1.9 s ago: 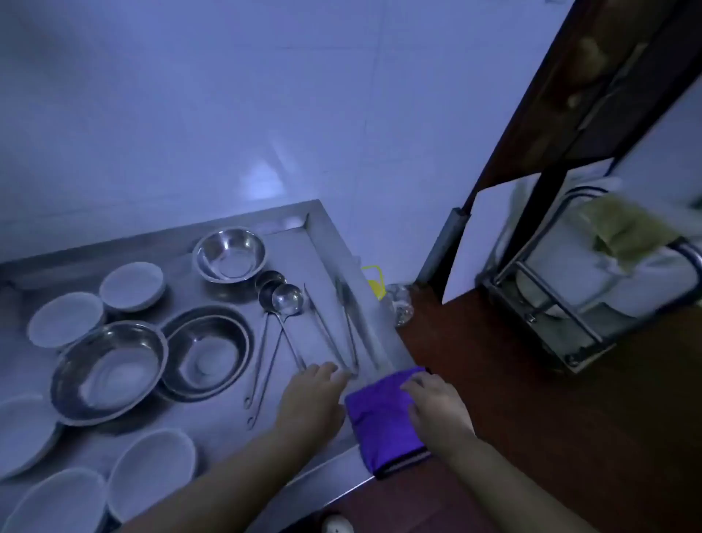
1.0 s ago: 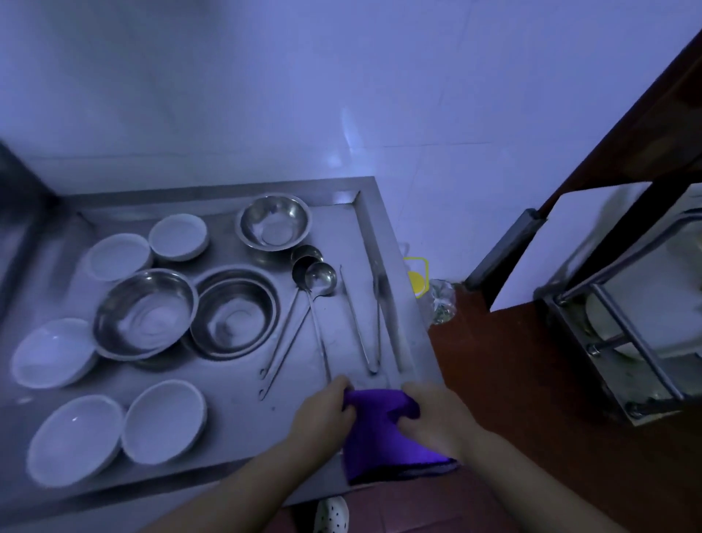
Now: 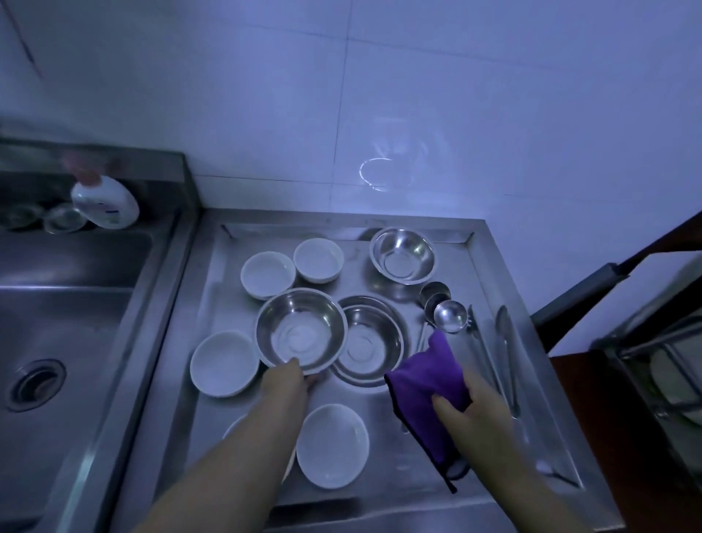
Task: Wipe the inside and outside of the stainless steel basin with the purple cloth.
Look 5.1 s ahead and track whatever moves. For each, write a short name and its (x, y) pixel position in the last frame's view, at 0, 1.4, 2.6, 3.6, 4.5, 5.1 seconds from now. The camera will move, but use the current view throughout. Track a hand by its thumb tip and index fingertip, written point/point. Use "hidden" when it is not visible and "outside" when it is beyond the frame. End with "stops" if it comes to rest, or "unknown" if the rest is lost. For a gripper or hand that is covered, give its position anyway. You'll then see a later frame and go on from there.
purple cloth: (428, 396) (413, 233) (395, 244) (432, 193) (462, 180) (456, 157)
larger stainless steel basin: (301, 331) (358, 204) (381, 179) (366, 193) (408, 101) (380, 175)
left hand: (296, 362)/(296, 362) (273, 238)/(296, 195) (314, 224)/(333, 229) (257, 222)/(348, 111) (376, 205)/(377, 135) (281, 238)/(316, 202)
right hand: (435, 400)/(447, 401) (390, 269)/(398, 236) (364, 305)/(344, 273) (432, 231)/(405, 220) (429, 224)/(403, 218) (448, 216)/(416, 204)

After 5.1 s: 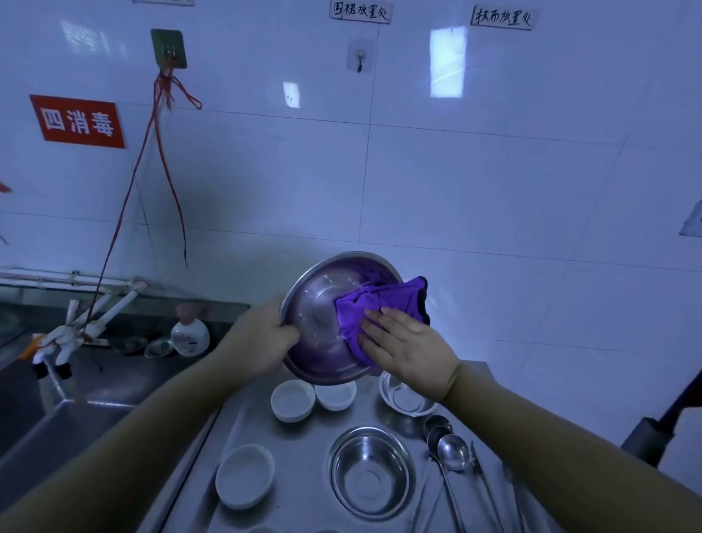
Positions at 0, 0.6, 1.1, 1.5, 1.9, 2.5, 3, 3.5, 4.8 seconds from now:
purple cloth: (378, 310) (354, 358) (360, 343) (378, 329) (358, 355) (373, 341) (378, 325) (344, 342) (375, 332)
larger stainless steel basin: (340, 318) (343, 331) (343, 301) (335, 334) (354, 319) (351, 311) (345, 327) (348, 334) (354, 310)
left hand: (290, 338)/(307, 327) (296, 353)/(308, 352) (316, 352)/(319, 323) (289, 345)/(318, 320) (308, 339)/(330, 310) (324, 339)/(321, 304) (296, 331)/(321, 290) (303, 320)/(321, 298) (343, 365)/(349, 356)
right hand: (377, 338)/(365, 333) (342, 391)/(329, 383) (334, 367)/(325, 355) (377, 356)/(365, 353) (334, 403)/(323, 370) (352, 370)/(342, 360) (359, 375)/(358, 343) (346, 394)/(313, 365) (365, 369)/(362, 335)

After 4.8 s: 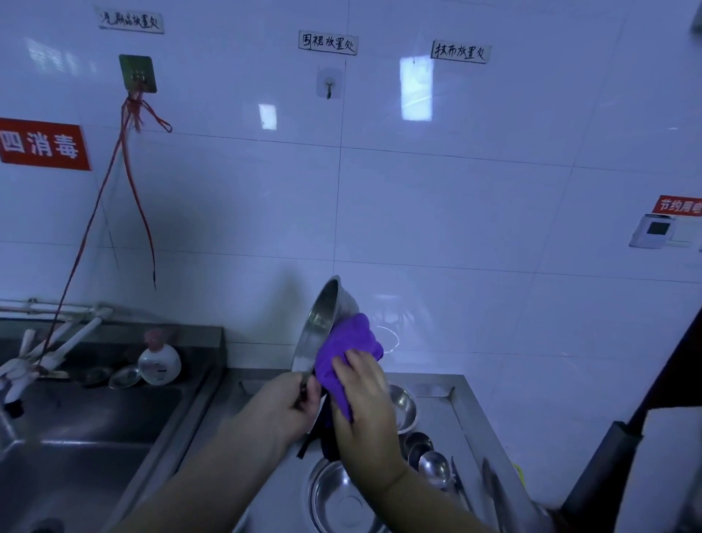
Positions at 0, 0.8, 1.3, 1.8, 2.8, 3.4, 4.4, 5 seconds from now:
purple cloth: (346, 352) (361, 371) (413, 364) (366, 385) (365, 393) (385, 363) (360, 347) (338, 336)
larger stainless steel basin: (326, 330) (334, 374) (345, 371) (336, 368) (328, 375) (336, 353) (323, 332) (320, 333)
left hand: (316, 387)/(321, 377) (318, 403)/(337, 395) (313, 410)/(321, 408) (331, 333)/(333, 358) (314, 358)/(327, 364) (301, 340)/(315, 353) (278, 329)/(307, 323) (279, 333)/(310, 326)
right hand: (337, 390)/(333, 355) (354, 339)/(323, 322) (390, 323)/(374, 321) (355, 330)/(348, 335) (354, 353)/(350, 355) (387, 319)/(382, 302) (370, 326)/(370, 287) (321, 376)/(305, 340)

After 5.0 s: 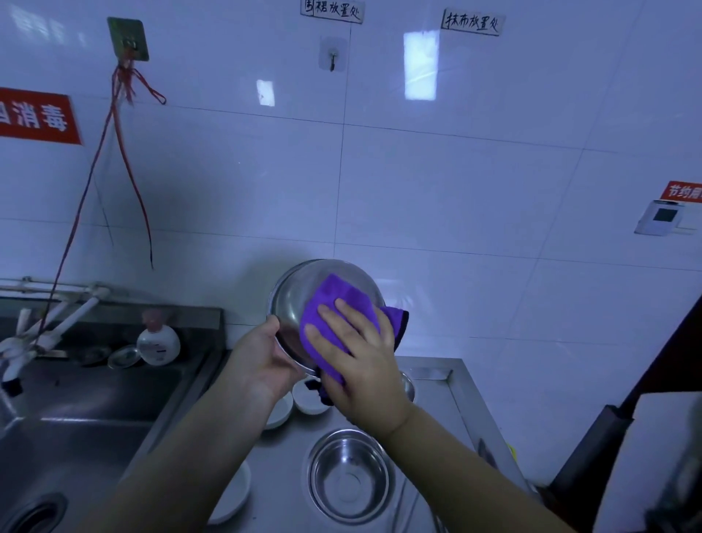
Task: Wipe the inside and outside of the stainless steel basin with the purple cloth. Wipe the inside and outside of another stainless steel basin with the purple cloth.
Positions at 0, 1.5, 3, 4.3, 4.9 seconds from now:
purple cloth: (342, 319) (290, 429) outside (432, 439) (433, 443)
larger stainless steel basin: (324, 315) (196, 383) outside outside outside
smaller stainless steel basin: (407, 388) (407, 388) (407, 388) (383, 380) (369, 384)
left hand: (281, 315)/(313, 309) (187, 405)/(189, 390) outside (370, 400)/(364, 412) (355, 408)/(359, 408)
right hand: (325, 359)/(309, 322) (292, 453)/(286, 428) outside (430, 449)/(431, 425) (430, 461)/(431, 433)

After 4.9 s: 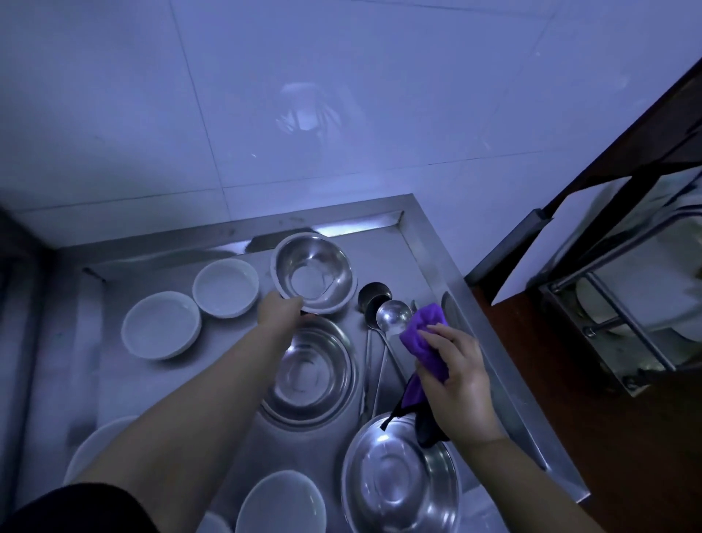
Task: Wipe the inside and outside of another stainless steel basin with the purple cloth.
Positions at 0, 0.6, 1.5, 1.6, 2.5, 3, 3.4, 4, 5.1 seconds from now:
purple cloth: (422, 346) (376, 377) (118, 219) (67, 264) (173, 293) (58, 435) hidden (95, 331) hidden
smaller stainless steel basin: (314, 273) (224, 371) outside outside outside outside hidden outside hidden
left hand: (298, 305)/(303, 303) (164, 433)/(159, 452) unknown
right hand: (419, 368)/(419, 336) (374, 392)/(367, 356) (144, 338)/(43, 287) (32, 429)/outside (161, 361)/(106, 343) (56, 513)/outside unknown

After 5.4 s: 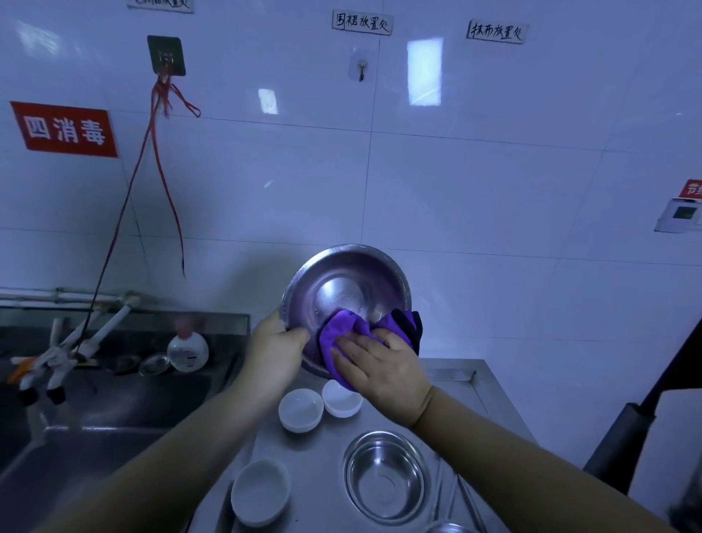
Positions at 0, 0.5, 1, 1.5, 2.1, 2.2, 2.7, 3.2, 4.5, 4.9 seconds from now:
purple cloth: (365, 335) (366, 309) (367, 311) (355, 306) (395, 285) (393, 290) (399, 360) (413, 306) (406, 299) (384, 304)
smaller stainless steel basin: (346, 308) (342, 279) (337, 305) (344, 319) (330, 319) (327, 308) (353, 328) (352, 320) (361, 297) (366, 289)
left hand: (302, 339)/(315, 335) (321, 318)/(320, 295) (286, 315)/(303, 306) (295, 321)/(314, 309) (289, 326)/(297, 319) (292, 328)/(298, 317) (324, 315)/(306, 289) (332, 305)/(343, 314) (313, 270)/(344, 283) (317, 267)/(351, 285)
right hand: (352, 353)/(338, 349) (351, 331)/(339, 326) (373, 344)/(352, 328) (360, 334)/(321, 304) (395, 307)/(371, 298) (395, 319)/(366, 302) (382, 359)/(365, 354) (412, 297)/(401, 290) (402, 293)/(408, 254) (355, 344)/(340, 318)

